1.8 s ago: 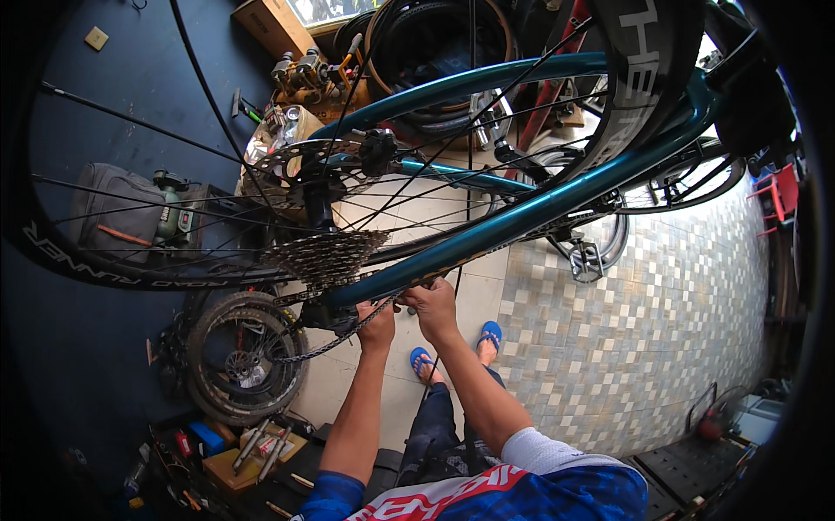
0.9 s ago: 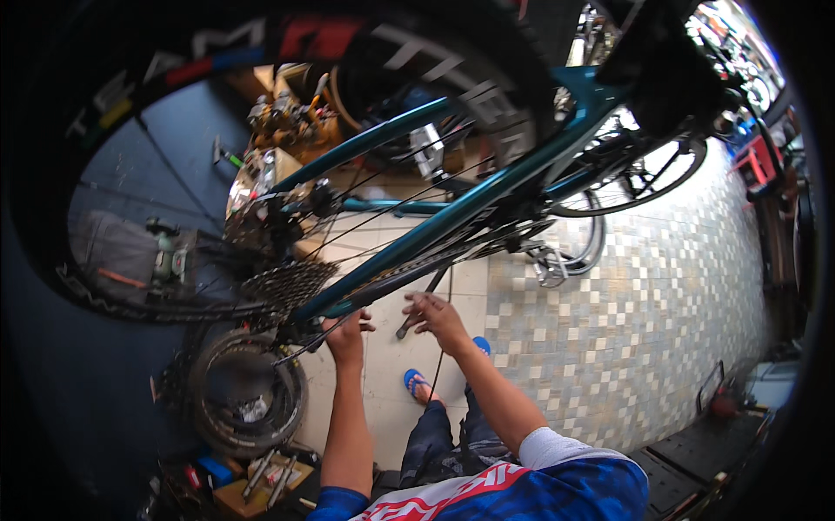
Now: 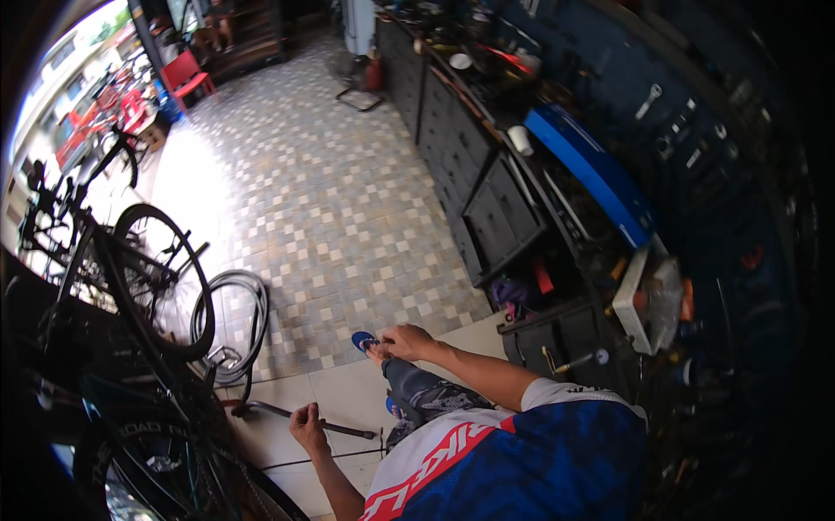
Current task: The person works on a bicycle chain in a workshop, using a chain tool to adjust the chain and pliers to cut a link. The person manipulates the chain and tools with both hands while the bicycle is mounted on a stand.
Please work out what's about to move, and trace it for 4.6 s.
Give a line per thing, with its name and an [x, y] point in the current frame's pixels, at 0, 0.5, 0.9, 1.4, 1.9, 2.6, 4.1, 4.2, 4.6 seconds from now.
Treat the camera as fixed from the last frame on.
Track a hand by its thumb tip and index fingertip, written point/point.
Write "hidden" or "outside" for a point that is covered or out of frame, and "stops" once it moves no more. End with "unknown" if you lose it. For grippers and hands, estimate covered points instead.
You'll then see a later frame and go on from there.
black tool drawer: [517, 195] [517, 195] [517, 195] [510, 195] [489, 199] [489, 206] stops
left hand: [312, 404]/[315, 410] [378, 346]/[388, 358] [410, 308]/[407, 319] [373, 328]/[370, 336] [366, 316]/[361, 325] [384, 325]/[379, 330] [411, 282]/[412, 282] [418, 287]/[419, 287] [491, 372]/[489, 366]
right hand: [377, 348]/[384, 345] [496, 291]/[512, 270] [505, 242]/[525, 222] [514, 237]/[522, 231] [470, 251]/[475, 247] [468, 256]/[479, 247] [499, 344]/[511, 337] [501, 343]/[513, 337] [619, 364]/[620, 360]

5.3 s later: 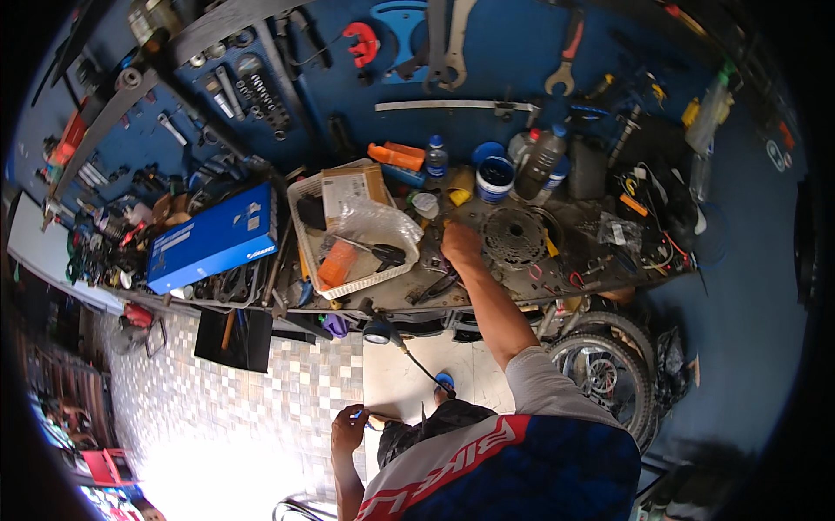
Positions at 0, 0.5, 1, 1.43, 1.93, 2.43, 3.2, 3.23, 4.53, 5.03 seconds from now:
yellow-handled pliers: [456, 207] [458, 181] [226, 382] [192, 491] outside outside outside outside outside outside
left hand: [367, 412]/[360, 407] [354, 431]/[349, 428] [236, 452]/[234, 437] [210, 504]/[214, 497] outside outside outside outside outside outside
right hand: [448, 238]/[450, 235] [457, 201]/[468, 185] [244, 386]/[250, 384] [199, 479]/[212, 487] [211, 519]/[221, 519] outside outside outside outside outside

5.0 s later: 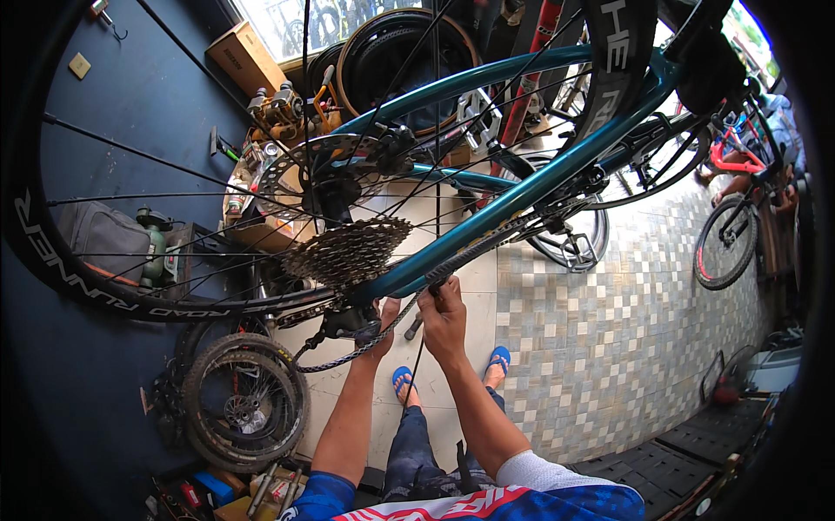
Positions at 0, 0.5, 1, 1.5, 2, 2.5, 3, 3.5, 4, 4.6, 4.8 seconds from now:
yellow-handled pliers: [438, 288] [433, 290] [485, 314] [432, 319] [413, 317] [413, 317] [422, 338] [432, 333] [416, 317] [404, 315] [405, 316]
left hand: [398, 299]/[392, 280] [397, 296]/[394, 285] [388, 304]/[390, 290] [386, 292]/[386, 283] [393, 291]/[393, 286] [395, 291]/[395, 287] [374, 290]/[375, 286] [378, 291]/[376, 284] [381, 292]/[382, 282] stops
right hand: [420, 289]/[420, 279] [418, 296]/[420, 281] [485, 328]/[487, 307] [440, 290]/[426, 292] [412, 282]/[408, 284] [414, 281]/[408, 285] [427, 311]/[419, 314] [430, 348]/[440, 336] [401, 333]/[397, 312] [388, 319]/[385, 306] [388, 317]/[387, 308]

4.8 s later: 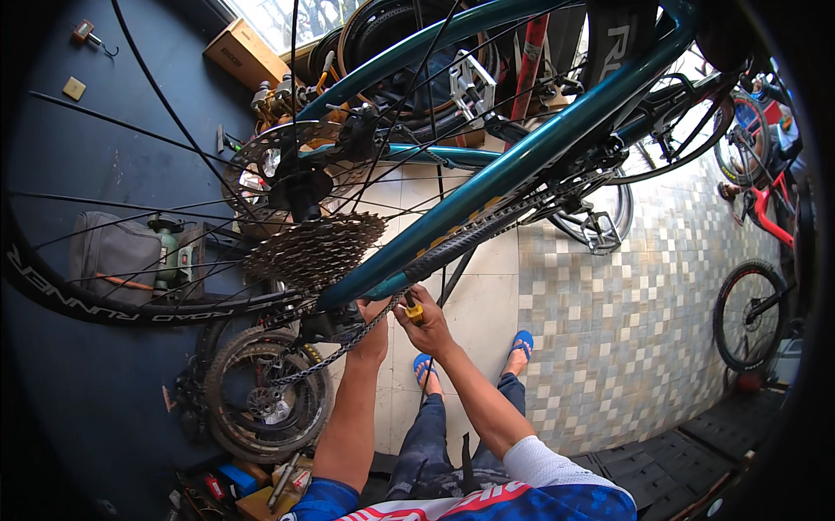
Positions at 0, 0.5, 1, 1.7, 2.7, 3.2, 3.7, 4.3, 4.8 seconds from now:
yellow-handled pliers: [412, 307] [413, 309] [415, 313] [409, 315] [416, 317] [422, 312] [424, 309] [425, 313] [433, 333]
left hand: [386, 285]/[388, 276] [387, 285]/[387, 275] [404, 302]/[391, 284] [419, 316]/[405, 292] [419, 317]/[410, 296] [433, 313]/[413, 293] [437, 312]/[430, 298] [430, 315]/[420, 294] [387, 294]/[390, 288]
right hand: [394, 310]/[393, 299] [394, 312]/[398, 293] [399, 322]/[403, 290] [438, 325]/[441, 300] [443, 288]/[443, 264] [407, 347]/[415, 309] [410, 333]/[416, 301] [417, 336]/[422, 311] [434, 364]/[432, 319]

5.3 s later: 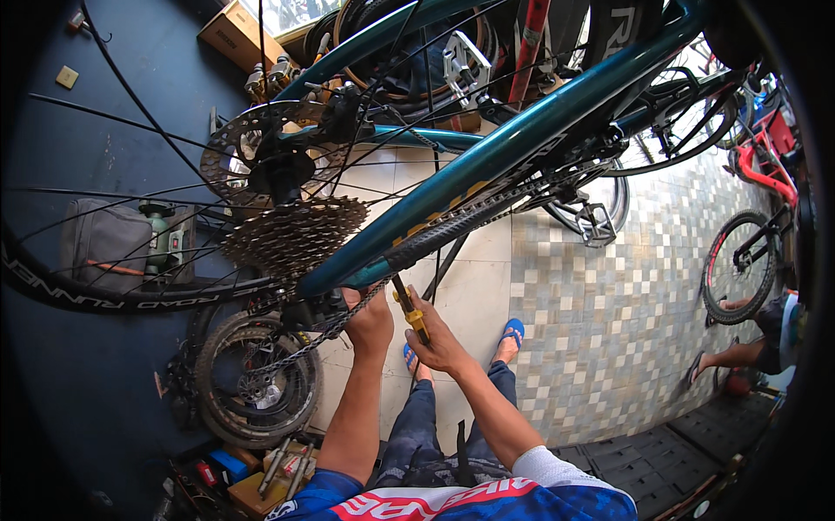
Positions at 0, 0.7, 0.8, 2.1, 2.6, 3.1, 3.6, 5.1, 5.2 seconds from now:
yellow-handled pliers: [410, 310] [403, 313] [403, 313] [403, 309] [405, 287] [425, 334] [453, 351] [424, 298] [424, 297]
left hand: [375, 273]/[372, 270] [376, 278]/[380, 281] [377, 282]/[380, 281] [381, 274]/[378, 267] [425, 272]/[410, 285] [437, 314]/[424, 305] [359, 276]/[362, 267] [388, 289]/[387, 294] [389, 289]/[388, 294]
right hand: [410, 333]/[412, 286] [397, 332]/[404, 290] [395, 332]/[403, 290] [391, 321]/[396, 301] [385, 328]/[392, 293] [417, 355]/[420, 336] [451, 365]/[449, 351] [406, 297]/[412, 286] [403, 297]/[409, 290]

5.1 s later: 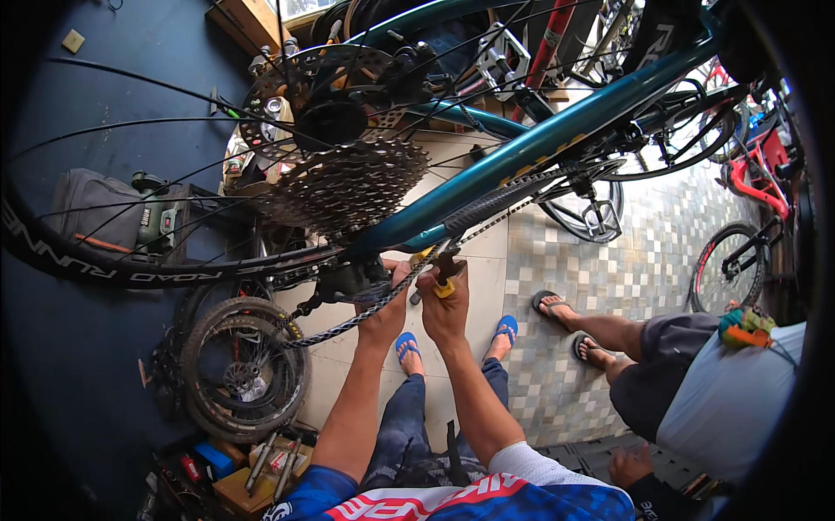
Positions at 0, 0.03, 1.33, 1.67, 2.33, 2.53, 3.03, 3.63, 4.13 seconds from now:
yellow-handled pliers: [442, 276] [441, 276] [429, 271] [431, 275] [425, 267] [425, 267] [419, 258] [428, 268] [442, 267]
left hand: [405, 266]/[402, 272] [405, 266]/[403, 272] [412, 271]/[413, 254] [404, 273]/[410, 251] [427, 269]/[410, 257] [451, 284]/[434, 270] [444, 276]/[423, 260] [397, 254]/[392, 245] [396, 255]/[391, 246]
right hand: [424, 274]/[430, 264] [421, 275]/[426, 268] [404, 269]/[407, 245] [404, 278]/[415, 252] [403, 275]/[408, 253] [399, 273]/[407, 254] [396, 266]/[403, 248] [400, 277]/[404, 261] [431, 269]/[436, 250]

